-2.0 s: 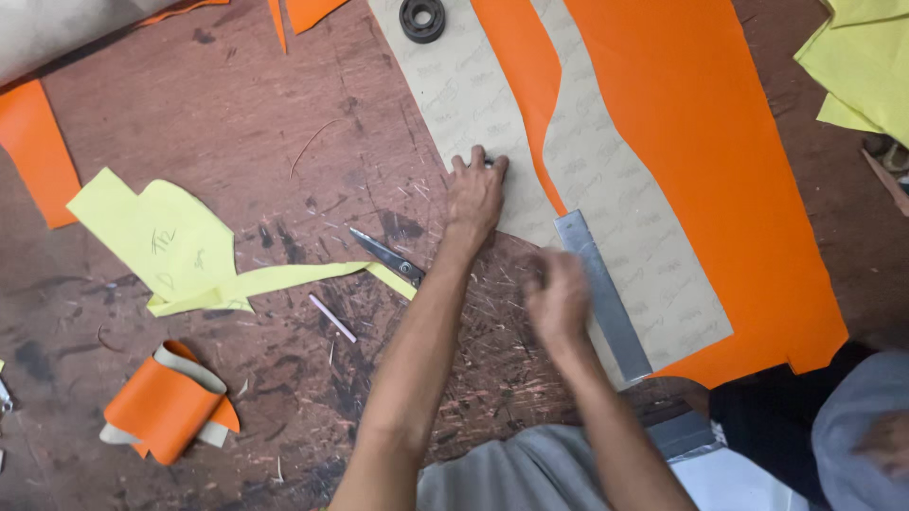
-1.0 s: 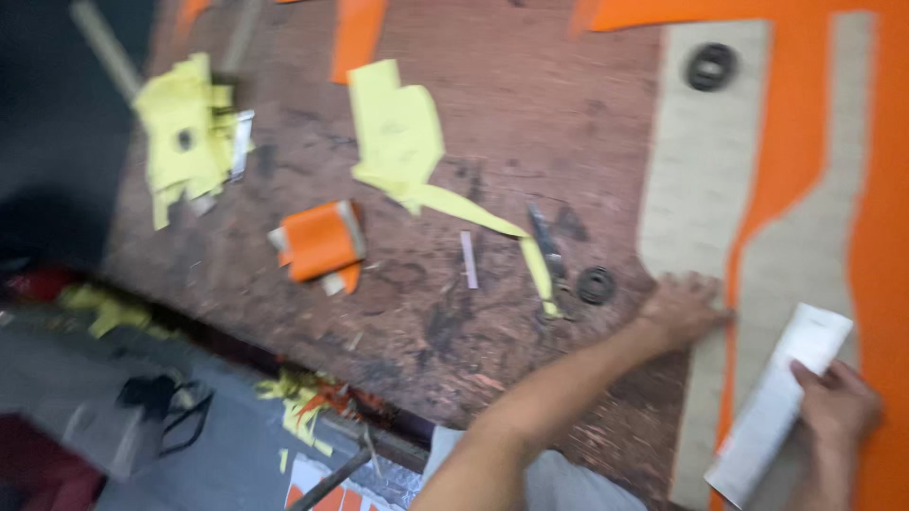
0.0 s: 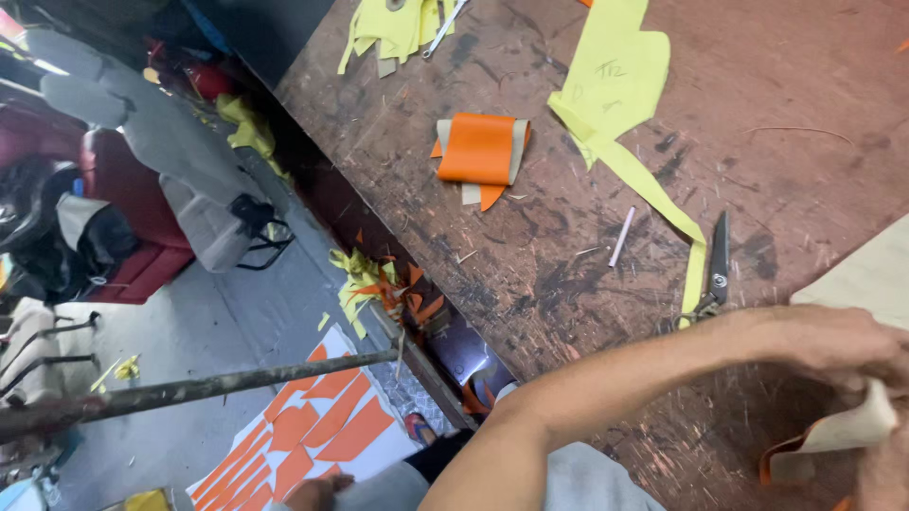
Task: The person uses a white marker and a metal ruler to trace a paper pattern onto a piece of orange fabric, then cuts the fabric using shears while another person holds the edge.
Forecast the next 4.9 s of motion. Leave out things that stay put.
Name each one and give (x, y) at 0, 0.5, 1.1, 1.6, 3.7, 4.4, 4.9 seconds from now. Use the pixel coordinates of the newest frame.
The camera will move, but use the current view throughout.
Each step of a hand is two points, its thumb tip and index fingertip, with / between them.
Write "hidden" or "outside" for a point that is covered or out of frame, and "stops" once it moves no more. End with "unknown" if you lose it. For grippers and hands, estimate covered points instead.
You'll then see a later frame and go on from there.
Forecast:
white marker: (621, 237) (621, 237) hidden hidden (621, 201) (623, 186) (683, 318)
cut orange fabric piece: (770, 463) (831, 201) (785, 126) (862, 33) (703, 198) (696, 195) (705, 202)
orange and beige pattern piece: (849, 412) (826, 266) (804, 178) outside (900, 292) stops
left hand: (861, 392)/outside (836, 224)/(860, 197) (784, 120)/(804, 105) outside/(885, 25) (627, 280)/(616, 241) (618, 201)/(609, 198) (629, 289)/(637, 278)
right hand: (833, 383)/(867, 356) (799, 292)/(813, 276) (806, 185)/(801, 188) outside outside (733, 294)/(750, 277) (663, 314)/(669, 307)

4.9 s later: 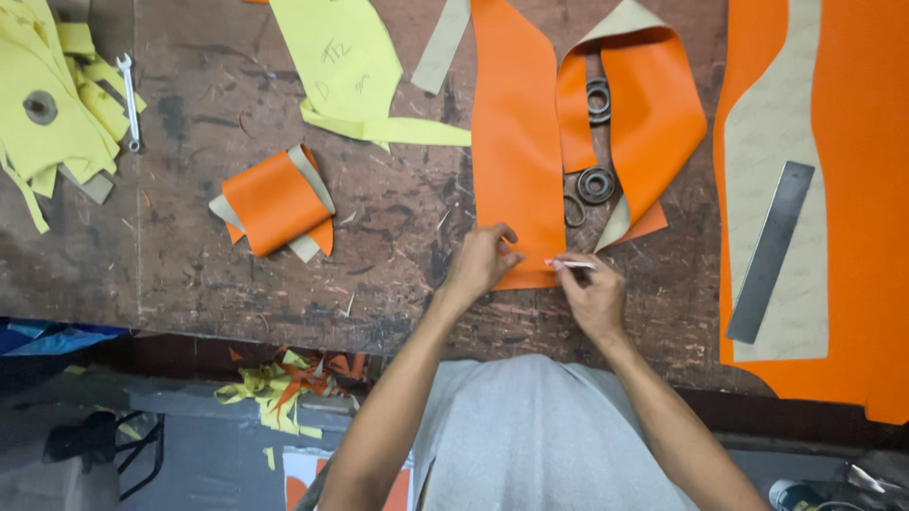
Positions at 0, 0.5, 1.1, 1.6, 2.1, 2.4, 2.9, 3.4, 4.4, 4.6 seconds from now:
white marker: (572, 264) (574, 286) (580, 286) (571, 292) (576, 289) (581, 285) (578, 288) (579, 289) (571, 289) (571, 291)
cut orange fabric piece: (517, 149) (553, 139) (557, 142) (548, 153) (545, 154) stops
left hand: (516, 260)/(515, 245) (528, 279)/(543, 242) (528, 279)/(546, 242) (524, 283)/(543, 244) (521, 287)/(540, 246) (522, 287)/(540, 246) (525, 287)/(539, 246) (527, 290)/(540, 249) (523, 285)/(536, 243) (520, 285)/(535, 241)
right hand: (556, 267)/(556, 259) (560, 278)/(563, 271) (561, 281)/(563, 276) (550, 285)/(554, 281) (554, 282)/(558, 279) (561, 282)/(566, 275) (558, 283)/(561, 278) (557, 285)/(559, 280) stops

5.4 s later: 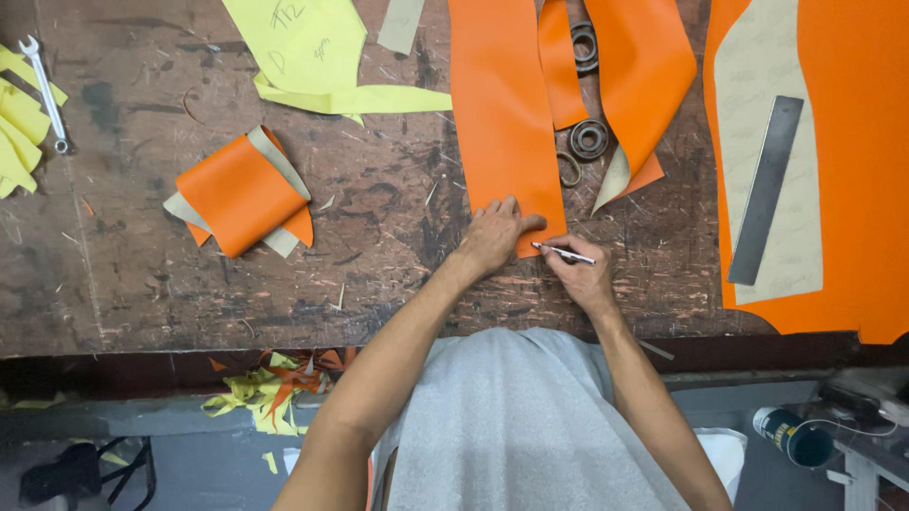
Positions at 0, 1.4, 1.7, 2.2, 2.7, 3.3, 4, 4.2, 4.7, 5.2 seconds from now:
white marker: (564, 253) (665, 153) (549, 205) (585, 223) (708, 200) hidden hidden hidden (752, 146) (737, 253)
cut orange fabric piece: (504, 114) (521, 94) (504, 66) (510, 101) (584, 226) (722, 167) (677, 191) (688, 119) (676, 144) (719, 175)
orange and beige pattern piece: (642, 71) (663, 49) (611, 93) (591, 97) (630, 166) (745, 57) (691, 86) (694, 264) outside (768, 32)
left hand: (515, 241)/(543, 222) (512, 169)/(475, 123) (510, 158)/(500, 139) (541, 178)/(542, 154) (606, 212)/(617, 154) (684, 201)/(672, 130) (705, 197)/(630, 119) (663, 195)/(583, 100) (670, 173)/(666, 102) (717, 227)/(709, 187)
right hand: (547, 249)/(548, 242) (636, 157)/(655, 145) (537, 225)/(554, 178) (557, 244)/(560, 206) (630, 232)/(650, 186) (738, 209)/(770, 159) (708, 175)/(710, 112) (732, 140)/(746, 93) (735, 177)/(687, 132) (777, 239)/(696, 219)

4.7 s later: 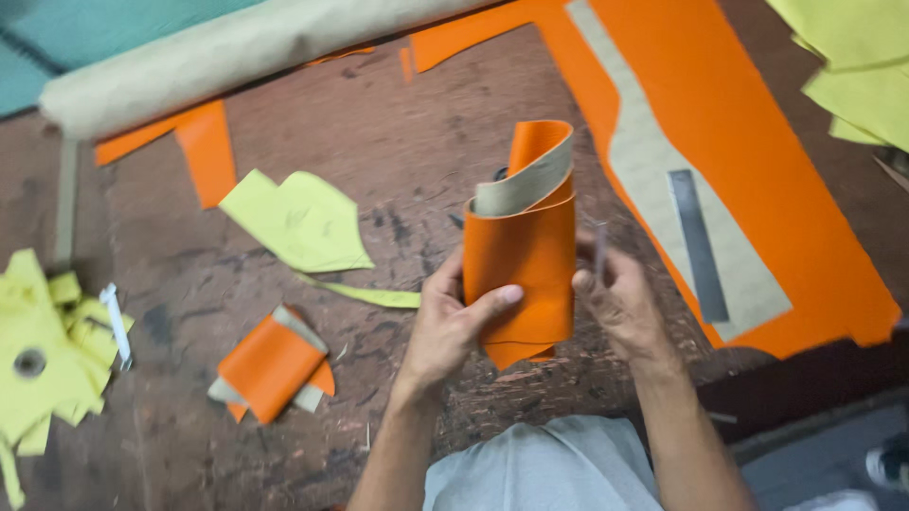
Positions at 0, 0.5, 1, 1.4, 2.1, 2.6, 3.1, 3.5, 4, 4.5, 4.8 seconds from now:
metal ruler: (697, 246) (697, 246) (697, 246) (697, 246) (697, 246) (779, 262) (750, 268) (838, 238) (868, 216) (840, 220) (884, 209)
white marker: (599, 255) (661, 338) (833, 379) (890, 394) (821, 326) (786, 291) (763, 286) (874, 254) outside (872, 270) outside
cut orange fabric piece: (520, 270) (577, 282) (770, 361) (836, 373) hidden hidden hidden hidden hidden hidden hidden
orange and beige pattern piece: (533, 173) (528, 196) (806, 310) (891, 332) hidden hidden hidden hidden hidden hidden hidden
long beige pattern: (653, 173) (653, 173) (653, 173) (653, 173) (653, 173) (653, 173) (653, 173) (768, 201) (773, 193) stops
left hand: (516, 291)/(508, 243) (589, 322)/(580, 291) (772, 383)/(751, 343) (868, 374)/(854, 338) (766, 362)/(749, 335) (695, 300)/(689, 283) (702, 259)/(681, 230) (700, 261)/(665, 226) (695, 254)/(670, 242) stops
right hand: (580, 283)/(563, 252) (683, 320)/(619, 315) (786, 367)/(784, 341) (841, 379)/(837, 361) outside (755, 304)/(792, 287) (743, 292)/(744, 293) (842, 261)/(848, 258) (881, 278)/outside (844, 279)/(866, 276) (904, 265)/outside

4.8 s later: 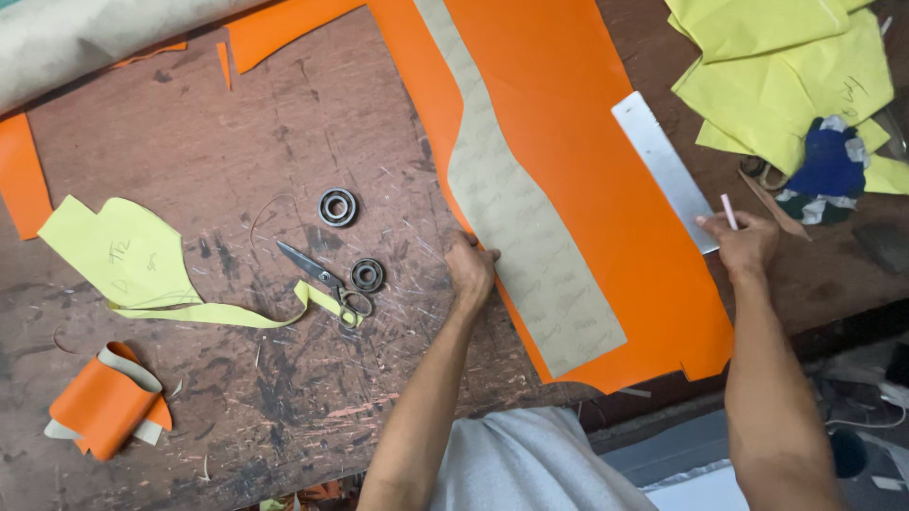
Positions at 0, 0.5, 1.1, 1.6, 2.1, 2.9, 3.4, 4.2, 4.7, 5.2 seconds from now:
metal ruler: (668, 172) (690, 165) stops
white marker: (729, 213) (632, 262) (630, 260) (631, 263) stops
left hand: (494, 251)/(470, 243) (496, 245)/(475, 237) (495, 240)/(471, 234) (497, 242)/(473, 238) (496, 245)/(478, 241) (494, 244)/(474, 243) (492, 240)/(474, 242) (512, 212)/(492, 161) (511, 212)/(488, 162) (510, 218)/(487, 180)
right hand: (698, 222)/(712, 221) (593, 285)/(624, 267) (589, 285)/(625, 269) (589, 288)/(626, 272) (589, 289)/(626, 274) (588, 290)/(624, 277) (588, 289)/(624, 275) (591, 297)/(627, 283) (590, 298)/(625, 285) (592, 291)/(628, 277)

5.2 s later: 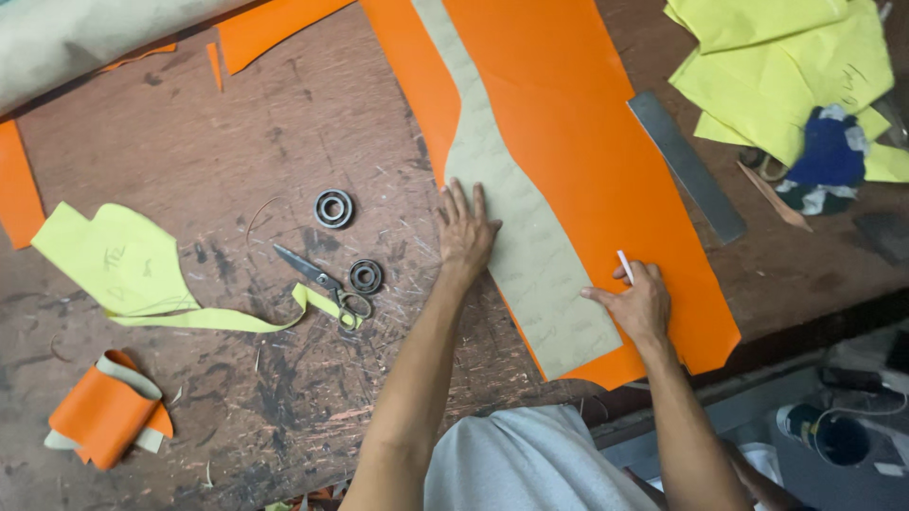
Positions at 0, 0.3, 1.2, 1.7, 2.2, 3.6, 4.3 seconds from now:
left hand: (500, 221)/(476, 183) (503, 229)/(476, 188) (505, 230)/(478, 189) (507, 228)/(480, 184) (506, 228)/(481, 184) (465, 191)/(442, 168) (457, 187)/(442, 173)

